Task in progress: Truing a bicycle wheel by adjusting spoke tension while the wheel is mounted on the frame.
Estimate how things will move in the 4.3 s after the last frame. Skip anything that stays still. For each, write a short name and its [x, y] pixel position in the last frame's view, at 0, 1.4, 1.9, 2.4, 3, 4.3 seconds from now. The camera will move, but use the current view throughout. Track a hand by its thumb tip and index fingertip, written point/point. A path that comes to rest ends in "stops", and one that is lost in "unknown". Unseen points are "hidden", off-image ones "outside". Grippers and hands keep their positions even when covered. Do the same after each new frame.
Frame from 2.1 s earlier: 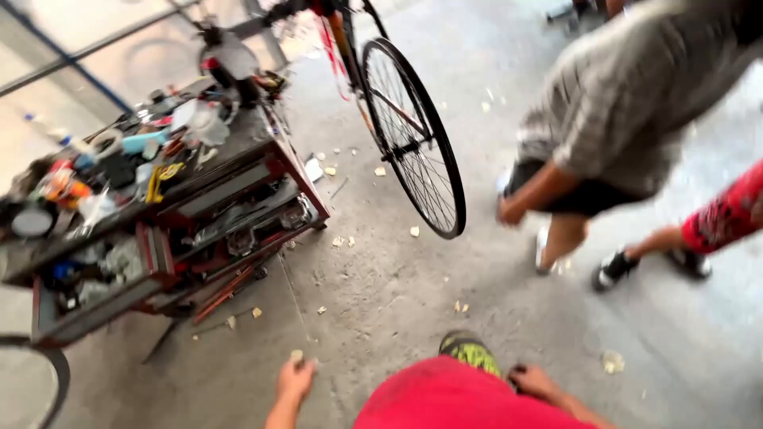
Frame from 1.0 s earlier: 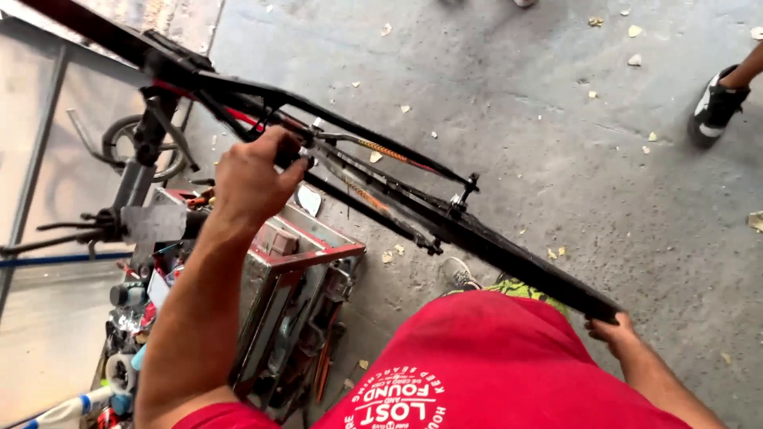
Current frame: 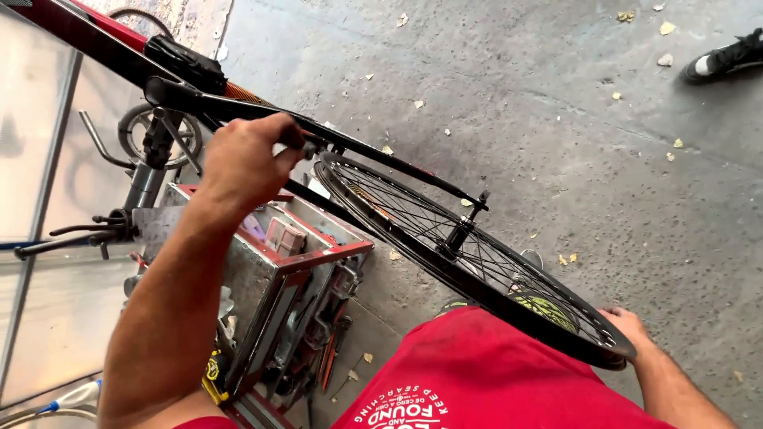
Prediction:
black spoked bicycle wheel: [467, 253] [461, 232] [461, 232] [486, 254] [459, 229] [441, 246]
small white gauge piece: [308, 150] hidden hidden hidden hidden [296, 182]
left hand: [306, 150]/[306, 144] [342, 128]/[335, 117] unknown
right hand: [596, 311]/[594, 317] [598, 284]/[601, 282] [608, 293]/[603, 286] [538, 278]/[533, 277] [537, 269]/[547, 281] [511, 226]/[508, 210]

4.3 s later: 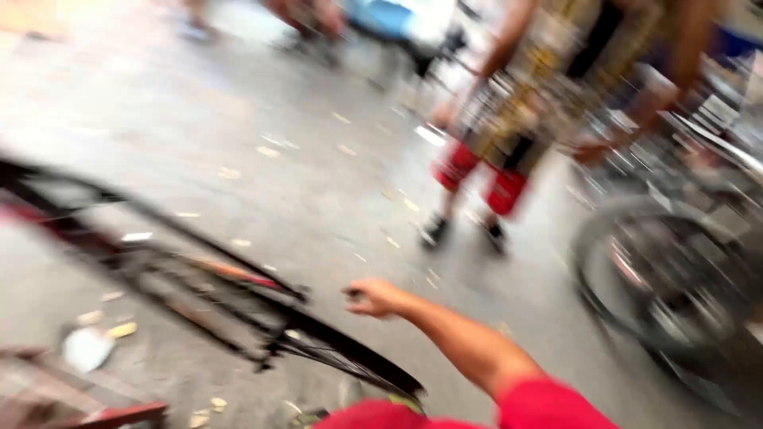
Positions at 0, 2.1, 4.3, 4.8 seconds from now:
black spoked bicycle wheel: [286, 328] [274, 351] [292, 297] [268, 302]
right hand: [352, 308]/[350, 295] [347, 288]/[352, 280] [380, 311]/[374, 310] [308, 331]/[319, 298]

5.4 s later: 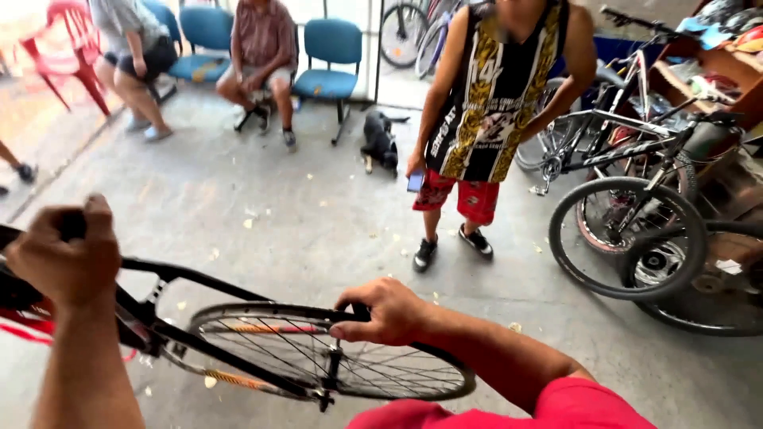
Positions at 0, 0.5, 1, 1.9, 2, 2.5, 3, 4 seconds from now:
black spoked bicycle wheel: [331, 352] [329, 362] [328, 363] [321, 337] [327, 342] [340, 355] [304, 372] [344, 356]
round metal spoke wrench: [356, 310] [331, 299] [326, 301] [339, 308] [341, 309] [348, 313] [319, 296] [343, 305]
left hand: [92, 195]/[87, 211] [99, 197]/[96, 213] [90, 200]/[89, 221] [256, 423]/[225, 423] [272, 424]/[251, 413] [155, 213]/[116, 201] [140, 200]/[126, 205] [111, 193]/[91, 210]
right hand: [333, 332]/[337, 320] [310, 323]/[316, 316] [303, 323]/[308, 317] [325, 333]/[327, 323] [327, 332]/[326, 318] [326, 327]/[325, 316] [291, 309]/[298, 300] [324, 320]/[319, 308]

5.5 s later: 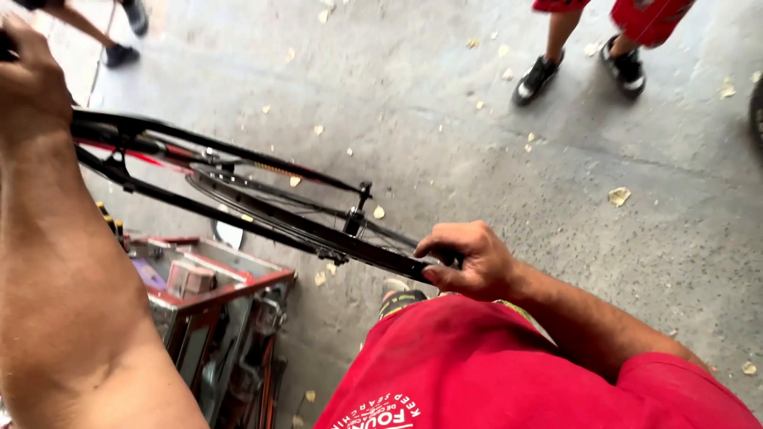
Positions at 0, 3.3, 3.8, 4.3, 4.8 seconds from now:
black spoked bicycle wheel: [340, 232] [334, 251] [351, 255] [376, 260] [358, 285]
left hand: [14, 13]/[25, 45] [77, 5]/[69, 28] [67, 32]/[55, 49] [35, 39]/[41, 53] [82, 81]/[75, 74]
right hand: [424, 270]/[420, 258] [448, 275]/[449, 265] [442, 269]/[440, 263] [437, 279]/[421, 265] [402, 271]/[412, 257]

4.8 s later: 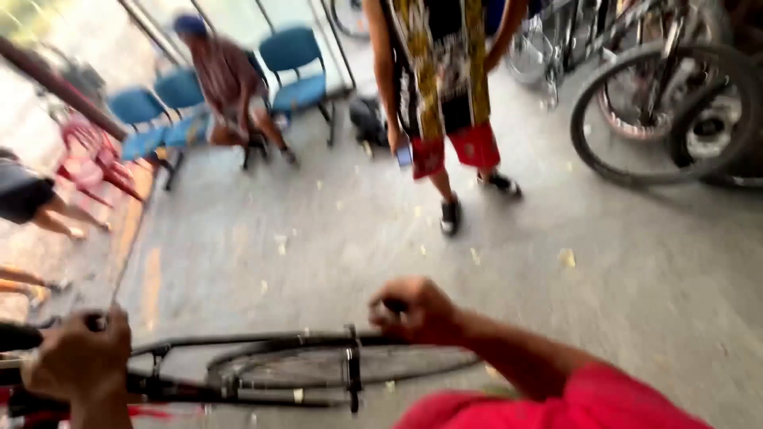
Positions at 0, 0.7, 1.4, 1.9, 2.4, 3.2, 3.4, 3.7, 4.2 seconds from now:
black spoked bicycle wheel: [348, 363] [311, 396] [310, 391] [355, 372] [351, 372] [360, 372] [363, 372] [351, 367] [351, 365]
round metal spoke wrench: [391, 307] [336, 418] [325, 404] outside outside [369, 385] [359, 391] [372, 390] [363, 391]
left hand: [112, 333]/[107, 331] outside [334, 393]/[327, 413] [350, 415]/[356, 425] [375, 423]/outside [379, 373]/[372, 389] [369, 378]/[366, 395] [380, 366]/[375, 396] [366, 369]/[364, 394]
right hand: [372, 331]/[376, 322] [332, 427]/[321, 414] [360, 366]/[339, 344] [411, 379]/[412, 365] [405, 375]/[413, 375] [427, 371]/[433, 378] [422, 372]/[430, 380] [422, 374]/[435, 376] [410, 363]/[425, 372]

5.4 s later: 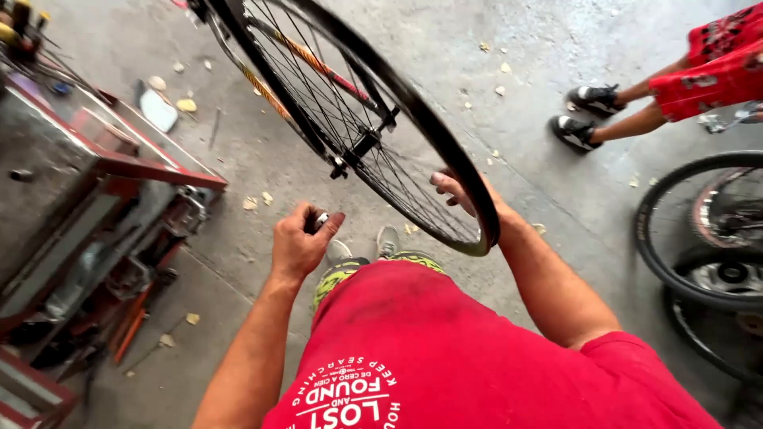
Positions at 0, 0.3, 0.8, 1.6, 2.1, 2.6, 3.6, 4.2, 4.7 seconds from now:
black spoked bicycle wheel: [364, 125] [378, 135] [386, 150] [355, 131] [364, 151] [343, 160] [371, 148] stops
round metal spoke wrench: [320, 220] [296, 226] [295, 235] [379, 154] [374, 132] [370, 113] [391, 107] [384, 106] [384, 110]
left hand: [339, 215]/[321, 223] [313, 217]/[305, 232] [310, 230]/[301, 233] [397, 167]/[375, 152] [391, 133]/[379, 133] [392, 115]/[368, 106] [405, 120]/[385, 94] [399, 119]/[392, 109] [398, 98]/[382, 108]
right hand: [431, 174]/[435, 177] [422, 215]/[417, 211] [485, 176]/[468, 180] [429, 186]/[411, 122] [406, 149]/[389, 102] [400, 139]/[384, 105] [412, 132]/[402, 75] [407, 134]/[404, 72] [410, 138]/[411, 67]

